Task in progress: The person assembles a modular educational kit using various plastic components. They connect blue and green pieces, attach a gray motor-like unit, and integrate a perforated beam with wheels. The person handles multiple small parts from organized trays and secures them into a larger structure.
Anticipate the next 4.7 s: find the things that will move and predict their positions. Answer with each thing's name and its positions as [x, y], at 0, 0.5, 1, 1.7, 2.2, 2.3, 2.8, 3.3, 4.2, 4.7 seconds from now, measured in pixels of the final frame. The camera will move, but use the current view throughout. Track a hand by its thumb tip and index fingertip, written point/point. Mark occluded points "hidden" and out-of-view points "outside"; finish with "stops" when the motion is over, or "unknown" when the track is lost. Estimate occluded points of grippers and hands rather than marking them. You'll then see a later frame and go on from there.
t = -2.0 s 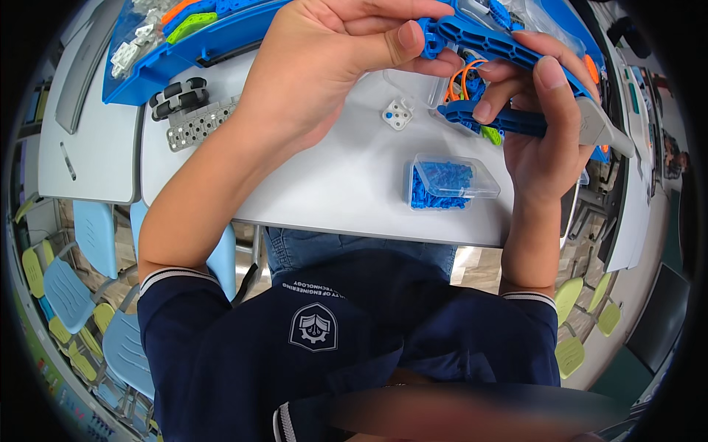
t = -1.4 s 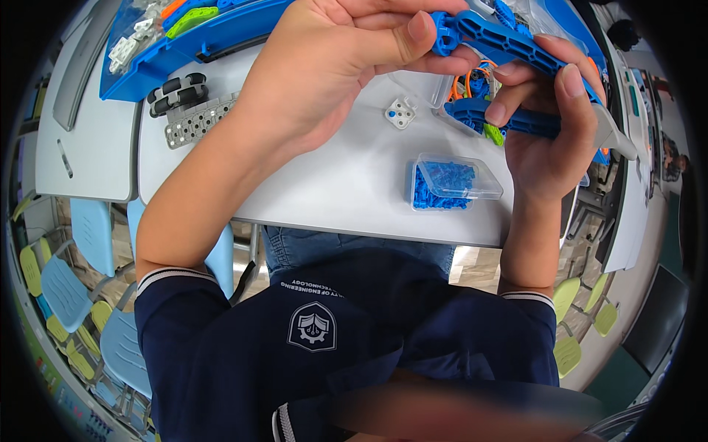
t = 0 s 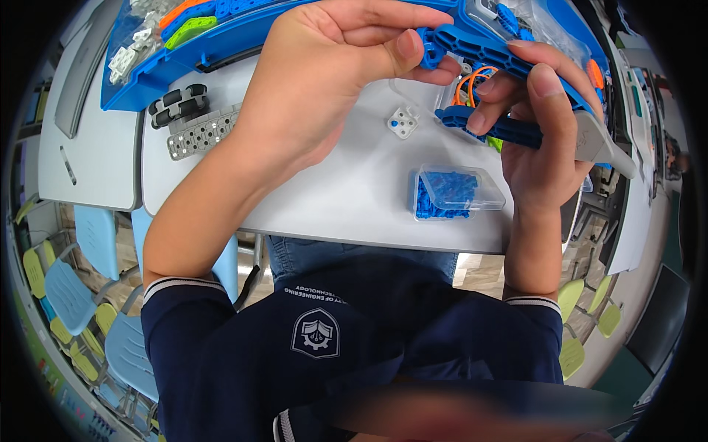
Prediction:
blue and gray pin-puller pliers: [544, 97] [540, 95] [584, 103] [570, 144] [564, 101] [562, 98] [530, 155] [500, 166] [527, 137] [524, 80]
small round blue connector: [430, 49] [425, 50] [431, 33] [436, 10] [432, 28] [440, 36] [452, 22] [472, 51] [460, 49] [439, 43]
left hand: [413, 35]/[428, 20] [429, 41]/[437, 25] [419, 32]/[423, 1] [418, 13]/outside [410, 44]/[418, 19] [417, 42]/[434, 21] outside [401, 22]/[430, 4] [468, 92]/[513, 21] [434, 71]/[464, 30]
right hand: [550, 82]/[507, 43] [529, 63]/[489, 32] [626, 99]/[571, 28] [622, 94]/[545, 138] [603, 48]/[552, 56] [593, 43]/[544, 52] [492, 147]/[481, 177] [451, 190]/[463, 201] [461, 137]/[468, 148] [497, 77]/[525, 70]

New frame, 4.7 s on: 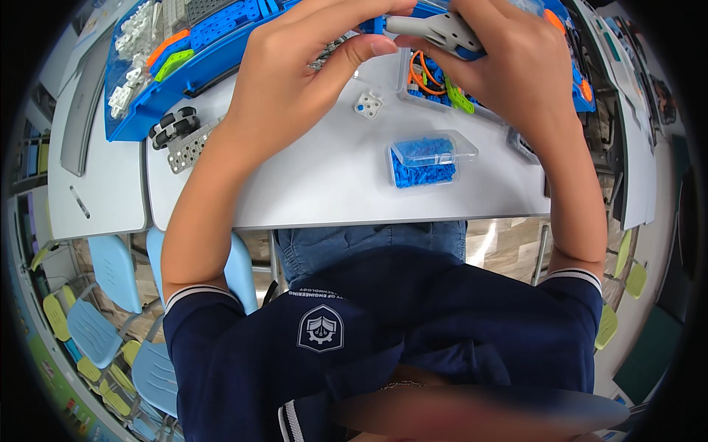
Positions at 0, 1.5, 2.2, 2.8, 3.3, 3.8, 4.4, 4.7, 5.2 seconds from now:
blue and gray pin-puller pliers: [465, 36] [575, 13] outside outside [445, 13] [453, 5] [460, 35] [494, 46] [528, 4]
small round blue connector: [372, 25] [321, 32] [376, 15] outside outside outside [360, 27] [359, 38] outside
left hand: [374, 50]/[390, 8] [342, 42]/[335, 29] [417, 33]/[375, 15] outside [371, 12]/outside [360, 8]/outside [383, 38]/[364, 17] [399, 48]/[359, 25] outside
right hand: [441, 42]/[461, 27] outside/[534, 11] outside [485, 3]/outside [457, 9]/outside [459, 5]/outside [464, 21]/[491, 18] [509, 11]/[522, 8] [523, 10]/outside

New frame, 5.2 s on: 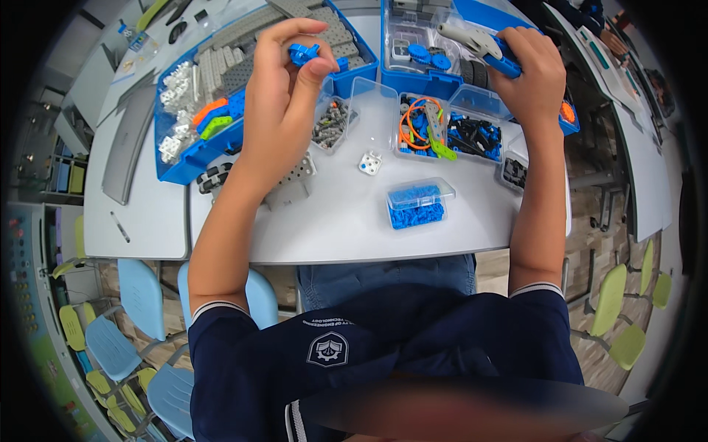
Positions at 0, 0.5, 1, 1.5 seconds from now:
blue and gray pin-puller pliers: [490, 48] [470, 47] [461, 47] [456, 11]
small round blue connector: [303, 53] outside outside hidden
left hand: [327, 59]/[318, 31] outside outside outside
right hand: [489, 55]/[497, 37] [478, 56]/[484, 40] [478, 58]/[480, 35] [445, 56]/[449, 37]

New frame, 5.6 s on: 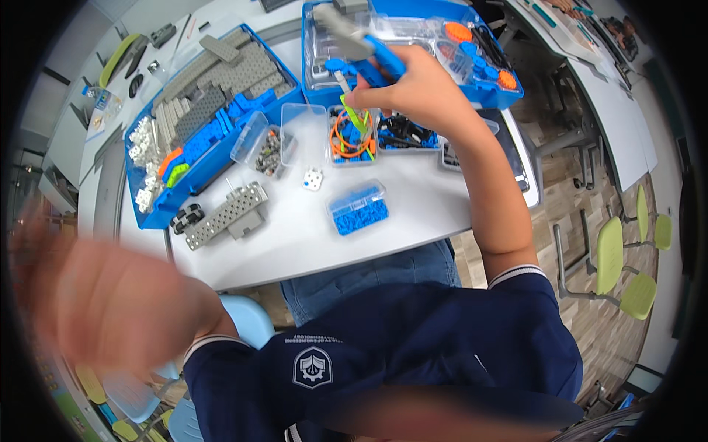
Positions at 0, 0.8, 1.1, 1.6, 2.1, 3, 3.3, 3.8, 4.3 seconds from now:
blue and gray pin-puller pliers: [363, 50] [363, 71] [358, 63] [365, 73] [360, 111] [343, 145] [348, 140] [332, 158] [335, 152]
lime green angled beam: [355, 115] [318, 114] [314, 108] [319, 116] [286, 112] [276, 106] [275, 108] stops
short gray beam: [344, 86] [327, 82] [326, 81] [327, 83] [319, 97] [314, 105] [315, 105] [304, 109] [310, 108]
right hand: [351, 104]/[365, 90] [313, 90]/[319, 93] [314, 88]/[326, 103] [313, 93]/[318, 94] [327, 117]/[309, 91] [327, 128]/[315, 99] [328, 132]/[318, 103] [324, 127]/[317, 105] [331, 125]/[318, 106]

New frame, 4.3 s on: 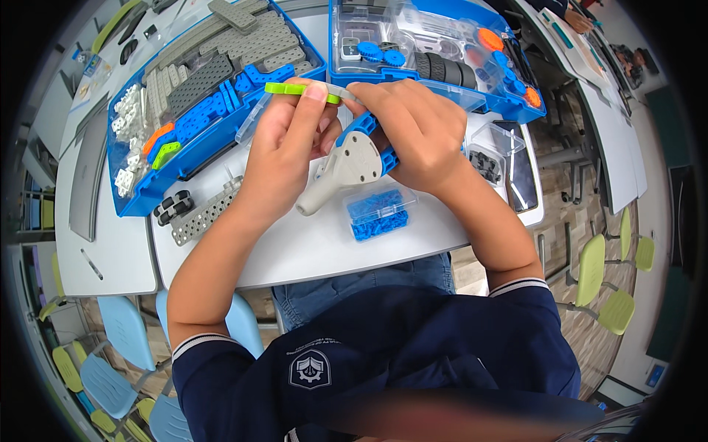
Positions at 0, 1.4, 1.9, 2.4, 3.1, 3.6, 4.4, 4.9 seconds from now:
blue and gray pin-puller pliers: [367, 149] [363, 148] [353, 150] [385, 136] [388, 131] [419, 146] [447, 68] [462, 68]
lime green angled beam: [299, 91] [299, 96] [302, 87] [305, 90] [309, 82] [330, 122] [349, 98] [371, 122]
short gray beam: [344, 94] [345, 98] [344, 96] [353, 94] [357, 89] [364, 91] [346, 62] [372, 92]
left hand: [318, 80]/[345, 103] [312, 86]/[336, 95] [320, 85]/[338, 92] [320, 87]/[339, 94] [325, 83]/[340, 100] [310, 81]/[363, 107] [361, 125]/[356, 84] [383, 151]/[379, 109]
right hand: [363, 117]/[358, 94] [364, 124]/[364, 96] [359, 121]/[360, 95] [372, 124]/[364, 92] [376, 121]/[370, 81] [396, 97]/[381, 62] [419, 57]/[414, 31] [455, 56]/[434, 31]

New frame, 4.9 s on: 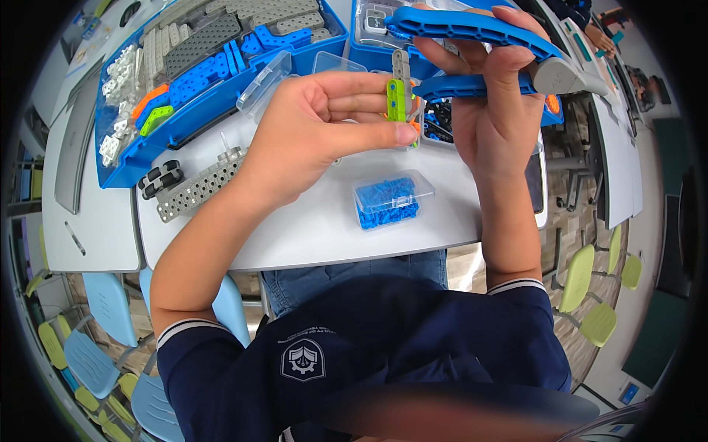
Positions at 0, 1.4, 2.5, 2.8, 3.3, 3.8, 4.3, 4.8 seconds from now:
blue and gray pin-puller pliers: [509, 62] [466, 71] [506, 50] [474, 43] [427, 66] [393, 92] [446, 68] [413, 101]
lime green angled beam: [396, 102] [392, 109] [349, 96] [333, 80] [338, 79] [330, 74] [322, 71] [310, 81]
short gray beam: [402, 69] hidden [376, 73] [371, 67] [363, 65] [358, 69] [396, 41] [361, 69]
left hand: [409, 135]/[405, 89] [404, 133]/[410, 102] [371, 111]/[366, 67] [342, 91]/[337, 50] [331, 79]/[333, 66] [311, 76]/[322, 64] [317, 76]/[322, 61] [366, 85]/[348, 68]
right hand: [508, 49]/[481, 17] [448, 75]/[414, 31] [531, 36]/outside [441, 32]/[418, 17] [393, 74]/[404, 30] [385, 107]/[377, 58] [411, 63]/[432, 27] [396, 96]/[387, 62]

